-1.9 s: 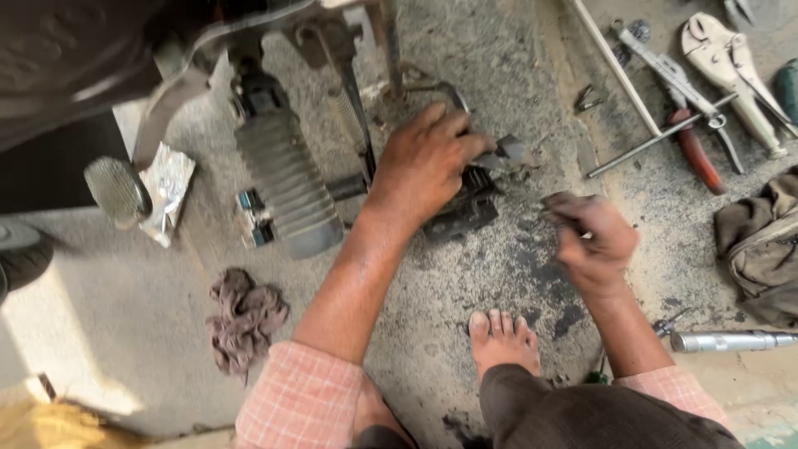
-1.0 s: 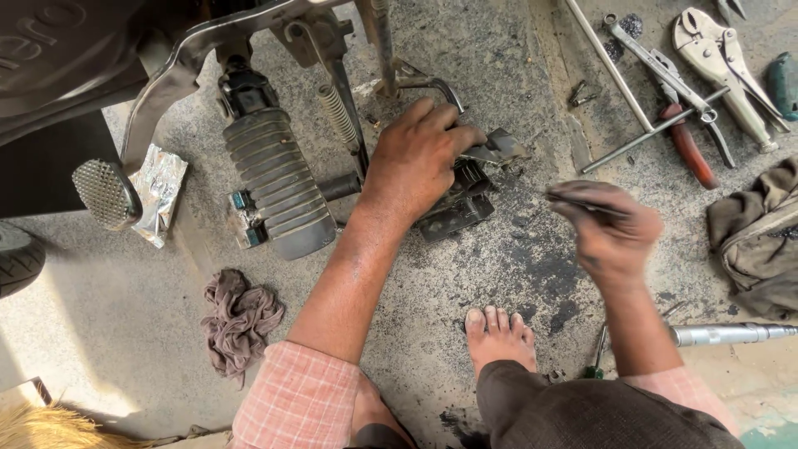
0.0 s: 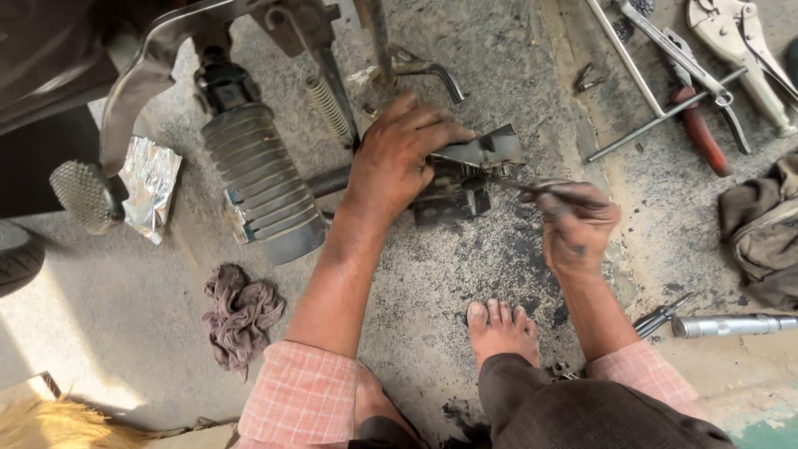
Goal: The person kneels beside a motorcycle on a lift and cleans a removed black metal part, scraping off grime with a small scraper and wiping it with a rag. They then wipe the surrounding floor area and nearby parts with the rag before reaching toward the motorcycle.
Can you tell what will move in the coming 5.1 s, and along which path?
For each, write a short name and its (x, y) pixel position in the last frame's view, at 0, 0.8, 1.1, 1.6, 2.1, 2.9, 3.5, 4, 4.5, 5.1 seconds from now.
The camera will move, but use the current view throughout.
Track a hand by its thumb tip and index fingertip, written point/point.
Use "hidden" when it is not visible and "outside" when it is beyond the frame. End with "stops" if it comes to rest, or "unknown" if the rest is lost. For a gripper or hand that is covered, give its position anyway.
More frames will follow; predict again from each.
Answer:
black metal cover part: (461, 177) (466, 179) (462, 182) (461, 180) (462, 179) (464, 183) (476, 187) (478, 183) (479, 185) (477, 177)
flat metal scraper blade: (549, 192) (556, 177) (541, 180) (550, 193) (549, 184) (552, 179) (560, 179) (581, 221) (541, 200) (564, 195)
left hand: (430, 161)/(466, 130) (432, 138)/(457, 127) (422, 141)/(449, 123) (426, 138)/(451, 122) (431, 132)/(451, 123) (438, 129)/(452, 124) (463, 141)/(464, 132) (459, 137)/(467, 126) (450, 158)/(477, 132) (450, 164)/(474, 128)
right hand: (550, 198)/(555, 192) (535, 181)/(545, 167) (523, 182)/(526, 168) (533, 193)/(537, 186) (533, 184)/(531, 178) (539, 181)/(543, 171) (555, 186)/(564, 175) (569, 232)/(569, 222) (538, 195)/(527, 181) (556, 206)/(558, 189)

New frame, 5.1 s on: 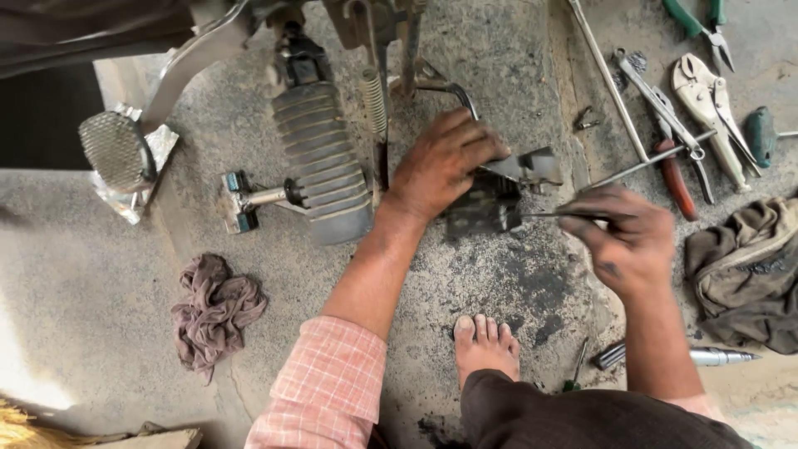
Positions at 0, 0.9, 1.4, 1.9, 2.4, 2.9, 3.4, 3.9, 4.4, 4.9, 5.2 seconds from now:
black metal cover part: (493, 191) (500, 190) (500, 183) (512, 179) (515, 175) (520, 173) (518, 177) (509, 180) stops
flat metal scraper blade: (574, 215) (562, 225) (572, 231) (542, 217) (572, 190) (535, 216) (539, 202) (598, 185) (554, 168) stops
left hand: (466, 177)/(499, 145) (477, 178)/(504, 159) (479, 183)/(504, 146) (468, 193)/(478, 137) (492, 206)/(489, 148) (503, 211)/(492, 160) (497, 215)/(487, 169) (467, 216)/(507, 159) (457, 213)/(514, 163) (459, 224)/(506, 172) (454, 216)/(508, 170)
right hand: (566, 225)/(569, 209) (562, 226)/(556, 205) (574, 233)/(579, 235) (542, 225)/(548, 207) (576, 193)/(582, 178) (528, 216)/(528, 205) (547, 208)/(537, 201) (588, 189)/(596, 186) (546, 168)/(554, 162) (556, 168)/(546, 172) (550, 175)/(548, 170)

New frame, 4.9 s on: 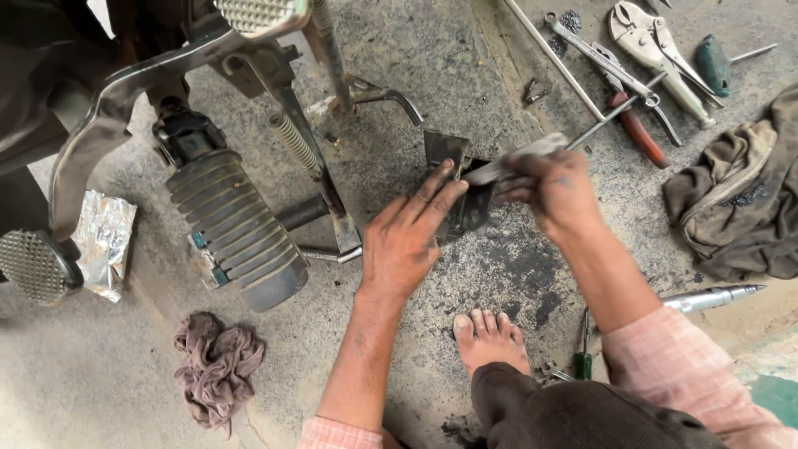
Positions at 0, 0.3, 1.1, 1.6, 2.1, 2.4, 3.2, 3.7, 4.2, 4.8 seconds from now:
black metal cover part: (459, 182) (461, 184) (459, 186) (452, 187) (452, 185) (449, 201) (448, 197) (443, 193) (443, 201) (448, 203)
flat metal scraper blade: (515, 161) (515, 166) (530, 168) (499, 173) (519, 170) (504, 194) (507, 128) (491, 197) (489, 190) (506, 170)
left hand: (429, 238)/(461, 180) (423, 230)/(463, 177) (419, 228)/(449, 180) (417, 227)/(442, 183) (414, 214)/(422, 165) (419, 179)/(443, 130) (425, 143)/(455, 109) (440, 134)/(457, 115) (441, 147)/(461, 120) (445, 152)/(467, 129)
right hand: (518, 156)/(509, 161) (509, 171)/(506, 165) (518, 171)/(514, 156) (494, 169)/(483, 170) (507, 180)/(506, 167) (505, 205)/(475, 187) (488, 158)/(491, 166) (483, 188)/(470, 183) (488, 198)/(475, 181) (497, 185)/(490, 179)

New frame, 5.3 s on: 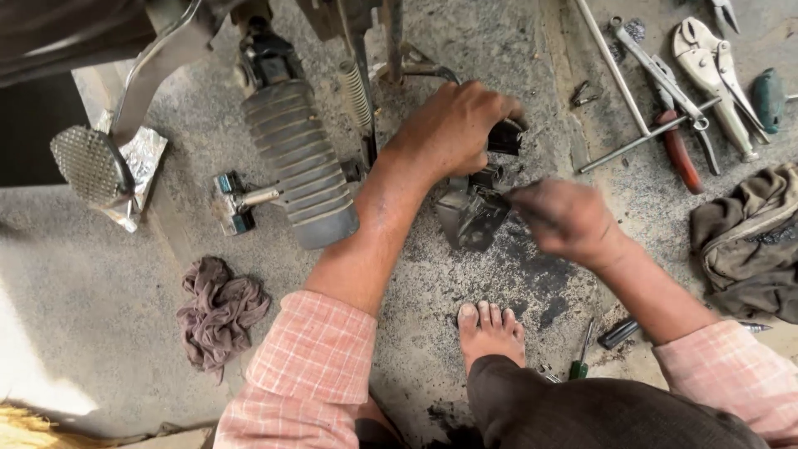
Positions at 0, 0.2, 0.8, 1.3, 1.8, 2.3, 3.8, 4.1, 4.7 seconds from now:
black metal cover part: (479, 191) (478, 193) (478, 195) (480, 194) (485, 203) (487, 204) (488, 188) stops
flat metal scraper blade: (536, 213) (541, 169) (542, 159) (534, 194) (545, 174) (547, 189) (571, 212) (531, 191) (550, 187)
left hand: (492, 136)/(514, 123) (473, 139)/(510, 118) (476, 145)/(513, 121) (498, 145)/(507, 133) (482, 155)/(512, 136) (480, 161)/(510, 136) (441, 188)/(495, 148) (448, 192)/(500, 152) (446, 192)/(500, 154)
right hand: (535, 212)/(515, 198) (534, 182)/(528, 169) (534, 165)/(529, 160) (528, 197)/(514, 191) (532, 184)/(526, 178) (537, 199)/(534, 186) (561, 208)/(560, 201) (516, 193)/(512, 178) (530, 184)/(524, 178)

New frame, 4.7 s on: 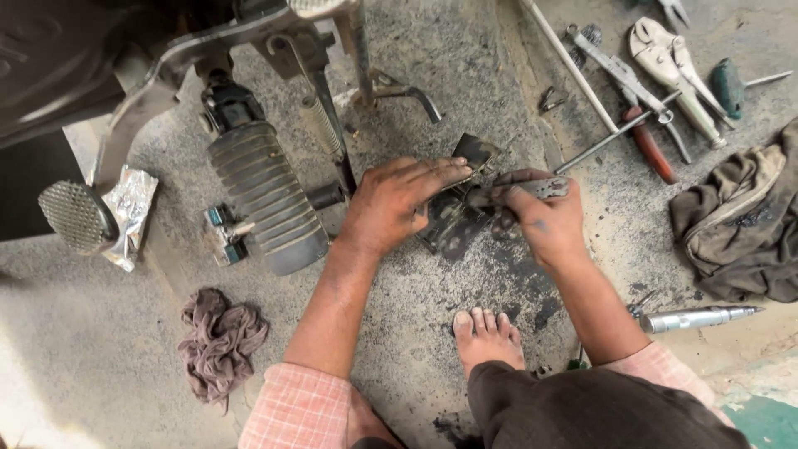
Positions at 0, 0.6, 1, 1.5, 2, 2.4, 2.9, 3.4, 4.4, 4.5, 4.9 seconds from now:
black metal cover part: (461, 201) (455, 198) (459, 190) (457, 184) (460, 183) (459, 196) (467, 197) (465, 198) (465, 200) (466, 197) (462, 192)
flat metal scraper blade: (524, 191) (523, 198) (552, 192) (523, 205) (514, 204) (653, 176) hidden hidden hidden hidden (581, 206)
large olive-brown rag: (738, 222) (738, 222) (738, 222) (738, 222) (738, 222) (738, 222) (751, 201) (731, 223) stops
left hand: (421, 206)/(467, 166) (422, 203)/(464, 160) (418, 192)/(460, 145) (416, 173)/(440, 129) (420, 170)/(439, 127) (420, 170)/(443, 136) (423, 172)/(446, 135) (423, 176)/(448, 140) (426, 173)/(447, 138) (427, 176)/(451, 139) (425, 197)/(460, 147)
right hand: (504, 189)/(498, 184) (515, 201)/(513, 189) (544, 187)/(544, 177) (499, 205)/(502, 199) (502, 210)/(508, 198) (663, 189)/(652, 180) (651, 251)/(672, 225) (670, 254)/(652, 259) outside unknown

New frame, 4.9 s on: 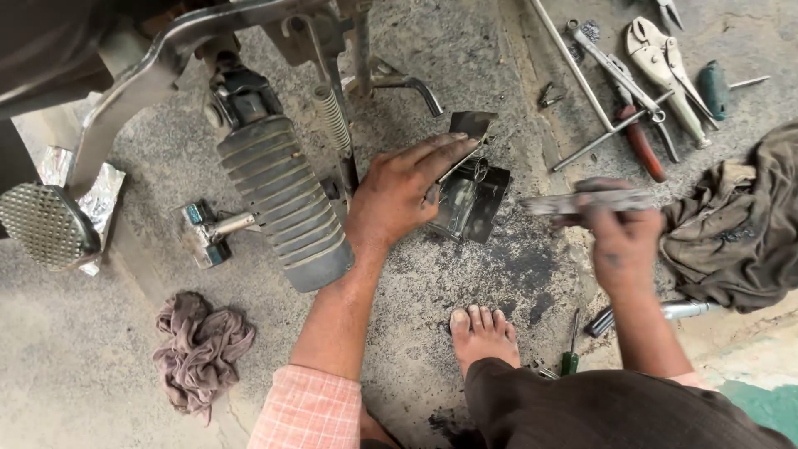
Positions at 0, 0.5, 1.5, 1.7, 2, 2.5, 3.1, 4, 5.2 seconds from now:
black metal cover part: (470, 185) (469, 180) (479, 161) (480, 158) (484, 157) (481, 158) (485, 152) (480, 178) (481, 183)
flat metal scraper blade: (589, 202) (523, 181) (512, 202) (503, 219) (511, 205) (491, 219) (482, 219) (597, 193) hidden
large olive-brown rag: (733, 227) (733, 227) (733, 227) (733, 227) (733, 227) (733, 227) (733, 227) (733, 227) (745, 216)
left hand: (429, 189)/(473, 137) (439, 194)/(484, 148) (444, 194)/(495, 169) (441, 197)/(496, 174) (445, 199)/(494, 175) (441, 198)/(494, 173) (441, 196)/(494, 175) (437, 207)/(490, 156) (439, 199)/(489, 149)
right hand: (587, 198)/(584, 191) (514, 192)/(517, 186) (501, 204)/(501, 203) (490, 220)/(489, 218) (494, 207)/(496, 204) (483, 217)/(484, 218) (485, 224)/(482, 219) (603, 195)/(606, 197) (663, 270)/(672, 275)

